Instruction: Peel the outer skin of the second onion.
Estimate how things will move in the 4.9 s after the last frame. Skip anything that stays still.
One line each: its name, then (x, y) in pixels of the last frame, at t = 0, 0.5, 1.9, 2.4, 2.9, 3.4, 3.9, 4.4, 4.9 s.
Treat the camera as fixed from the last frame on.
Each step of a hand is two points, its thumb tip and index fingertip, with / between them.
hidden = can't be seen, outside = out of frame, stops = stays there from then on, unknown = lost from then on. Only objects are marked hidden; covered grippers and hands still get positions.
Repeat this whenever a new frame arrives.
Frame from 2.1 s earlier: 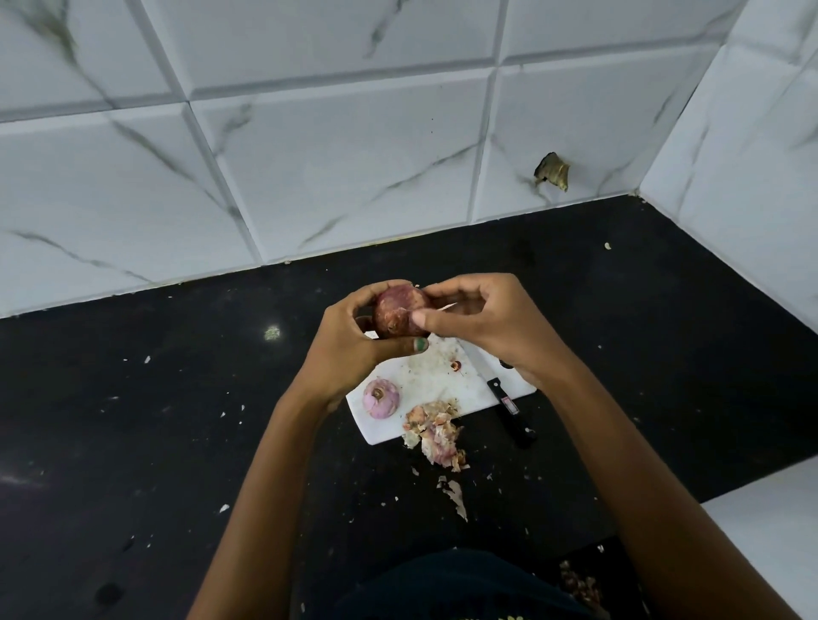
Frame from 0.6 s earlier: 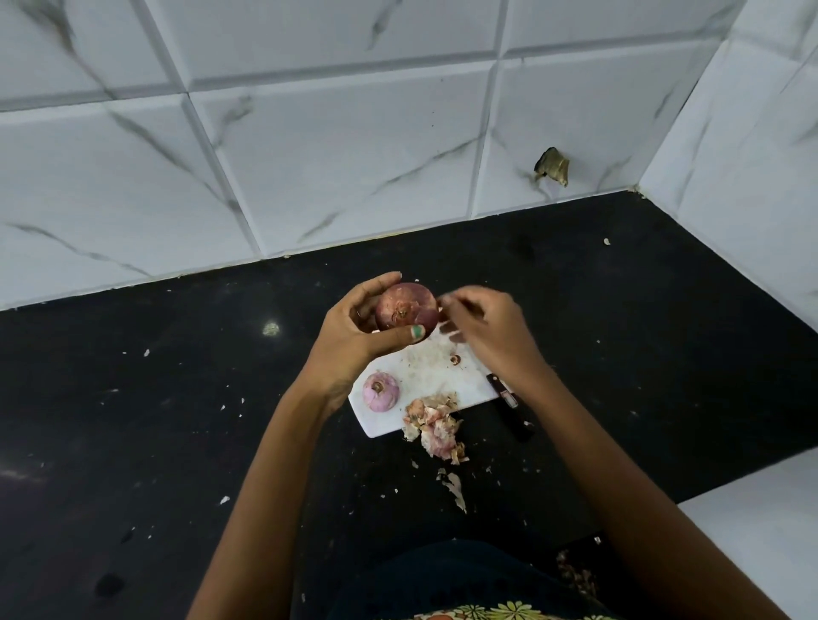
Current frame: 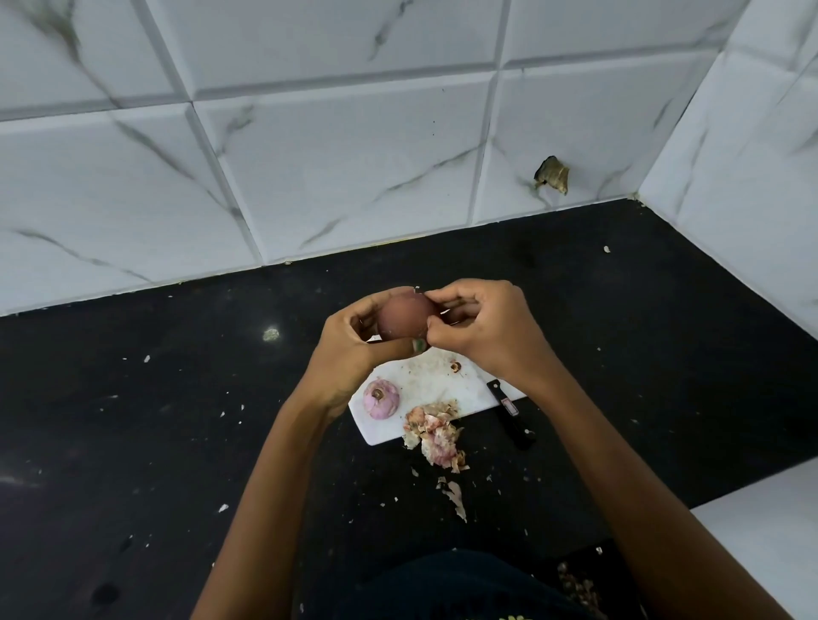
left hand: (422, 351)/(416, 296) (419, 345)/(409, 296) (408, 316)/(412, 292) (404, 314)/(405, 286) (398, 309)/(401, 286) (407, 312)/(408, 284) (413, 328)/(413, 281) (416, 335)/(416, 286) (408, 322)/(412, 286)
right hand: (426, 320)/(422, 294) (429, 312)/(426, 297) (420, 319)/(420, 304) (431, 311)/(421, 298) (446, 358)/(443, 364) (423, 311)/(425, 296) (422, 317)/(425, 305) (441, 315)/(433, 308) (439, 326)/(454, 325)

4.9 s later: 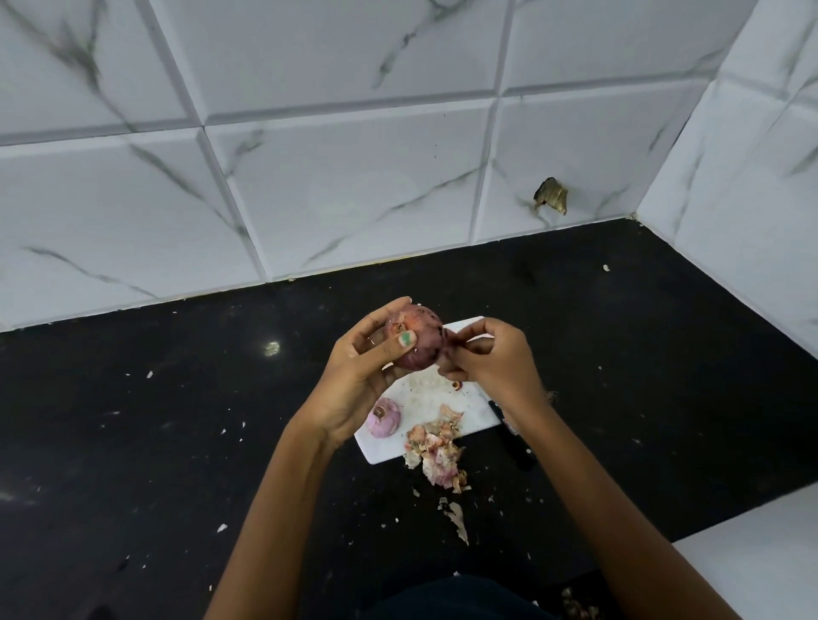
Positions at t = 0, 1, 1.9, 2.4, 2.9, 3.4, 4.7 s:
large red onion with papery skin: (415, 336) (411, 348) (411, 352) (413, 356) (424, 362) (418, 364) (412, 349)
left hand: (410, 341)/(415, 306) (421, 364)/(414, 300) (420, 366)/(418, 311) (409, 374)/(421, 316) (421, 380)/(438, 331) (416, 382)/(427, 321) (409, 357)/(416, 321)
right hand: (441, 345)/(455, 344) (427, 344)/(428, 321) (422, 345)/(429, 329) (448, 338)/(438, 336) (447, 352)/(444, 352) (445, 348)/(436, 368) (446, 423)/(454, 410)

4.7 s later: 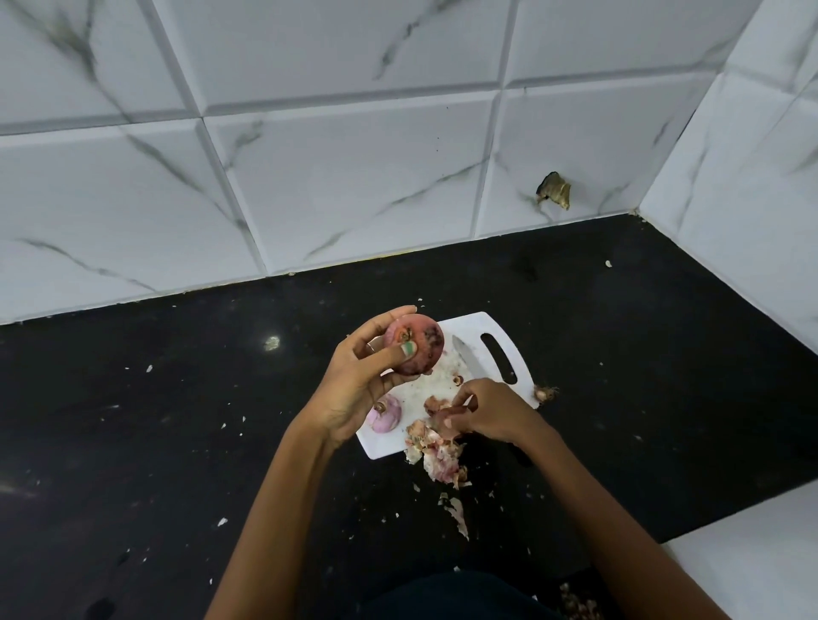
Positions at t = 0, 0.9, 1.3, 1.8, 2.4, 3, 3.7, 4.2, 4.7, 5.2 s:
large red onion with papery skin: (414, 344) (422, 339) (409, 331) (418, 340) (402, 332) (403, 329) (407, 340) (409, 343) (406, 344) (409, 355)
left hand: (411, 353)/(418, 317) (410, 336)/(419, 306) (401, 328)/(406, 298) (417, 339)/(416, 305) (399, 329)/(398, 301) (392, 324)/(400, 299) (401, 331)/(411, 303) (402, 332)/(414, 305) (402, 331)/(409, 307) (404, 348)/(417, 317)
right hand: (447, 419)/(455, 406) (429, 338)/(431, 315) (425, 330)/(430, 311) (434, 340)/(431, 312) (411, 337)/(427, 323) (443, 328)/(447, 332) (421, 337)/(423, 318) (437, 331)/(432, 322) (426, 328)/(425, 327) (437, 341)/(432, 335)

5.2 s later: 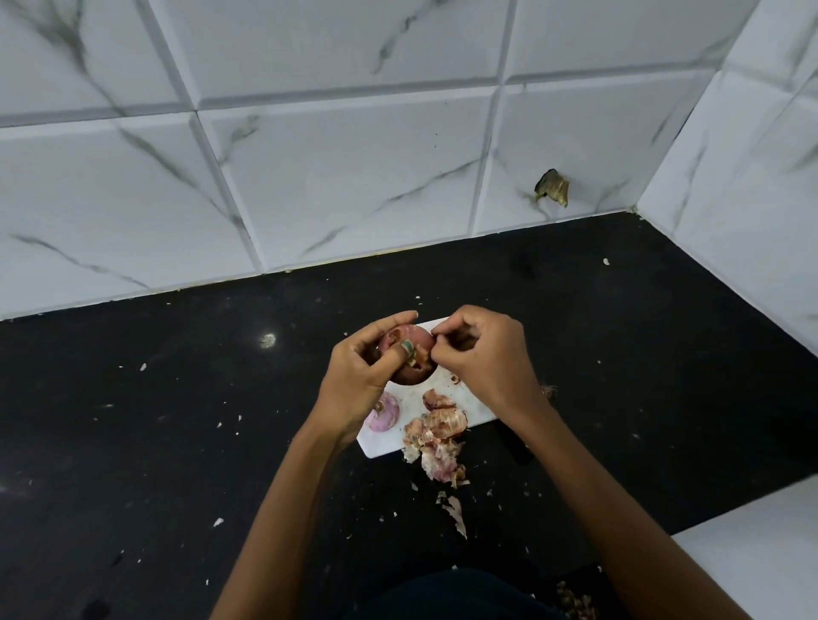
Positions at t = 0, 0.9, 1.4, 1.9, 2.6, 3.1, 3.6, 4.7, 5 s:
large red onion with papery skin: (408, 354) (405, 351) (407, 351) (406, 350) (408, 350) (406, 355) (405, 341) (406, 348) (391, 345)
left hand: (402, 347)/(415, 315) (403, 343)/(411, 311) (401, 341)/(413, 314) (399, 337)/(411, 312) (402, 340)/(413, 312) (393, 344)/(408, 322) (394, 331)/(404, 312) (395, 322)/(416, 314) (376, 318)/(405, 316)
right hand: (436, 340)/(431, 333) (427, 344)/(427, 330) (443, 344)/(434, 336) (430, 350)/(427, 333) (438, 333)/(437, 334) (448, 354)/(450, 356) (436, 341)/(435, 334) (443, 338)/(433, 320) (456, 373)/(447, 367)

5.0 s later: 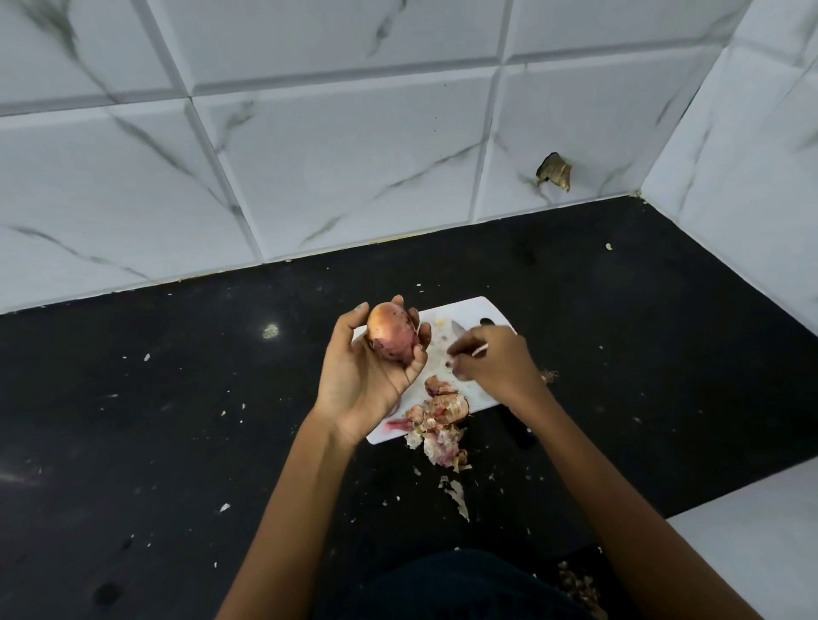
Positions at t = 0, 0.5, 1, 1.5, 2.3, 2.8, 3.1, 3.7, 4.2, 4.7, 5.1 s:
large red onion with papery skin: (391, 331) (410, 326) (412, 328) (415, 330) (404, 322) (394, 330) (404, 327) (401, 328) (402, 330) (397, 329) (404, 328)
left hand: (376, 305)/(405, 302) (402, 316)/(419, 314) (415, 317)/(409, 305) (414, 322)/(417, 302) (389, 302)/(412, 303) (380, 308)/(401, 302) (396, 307)/(416, 318) (392, 307)/(420, 319) (391, 308)/(414, 320) (382, 305)/(403, 299) (394, 306)/(410, 308)
right hand: (457, 359)/(448, 353) (428, 317)/(428, 315) (430, 330)/(429, 316) (440, 330)/(432, 318) (434, 311)/(436, 313) (451, 345)/(442, 343) (409, 325)/(414, 311) (411, 324)/(416, 311) (422, 322)/(420, 315) (443, 315)/(446, 316) (421, 321)/(425, 316)

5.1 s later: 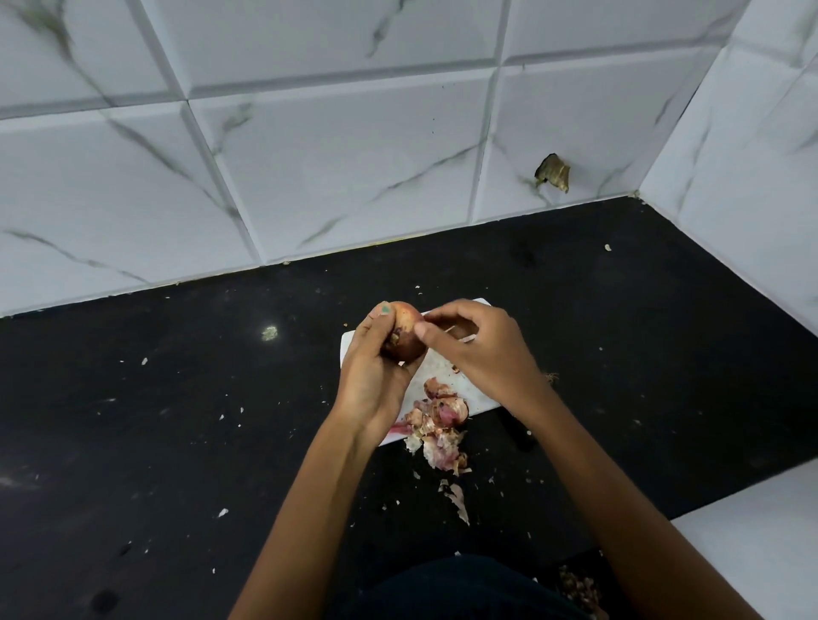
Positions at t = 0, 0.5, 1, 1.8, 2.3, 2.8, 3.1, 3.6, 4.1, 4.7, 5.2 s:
large red onion with papery skin: (403, 331) (405, 332) (382, 330) (400, 316) (403, 318) (401, 320) (396, 318) (394, 317) (398, 326) (394, 323) (390, 331)
left hand: (392, 309)/(409, 311) (397, 310)/(409, 307) (365, 302)/(395, 307) (394, 309)/(413, 307) (392, 310)/(411, 313) (388, 310)/(411, 313) (385, 309)/(398, 311) (383, 307)/(392, 305) (387, 316)/(407, 316) (384, 313)/(393, 314) (381, 315)/(396, 320)
right hand: (420, 324)/(423, 319) (420, 332)/(418, 319) (453, 313)/(454, 305) (414, 317)/(420, 305) (431, 323)/(425, 307) (435, 324)/(426, 310) (412, 317)/(428, 314) (418, 317)/(426, 305) (416, 332)/(418, 317) (413, 334)/(411, 298) (403, 340)/(408, 329)

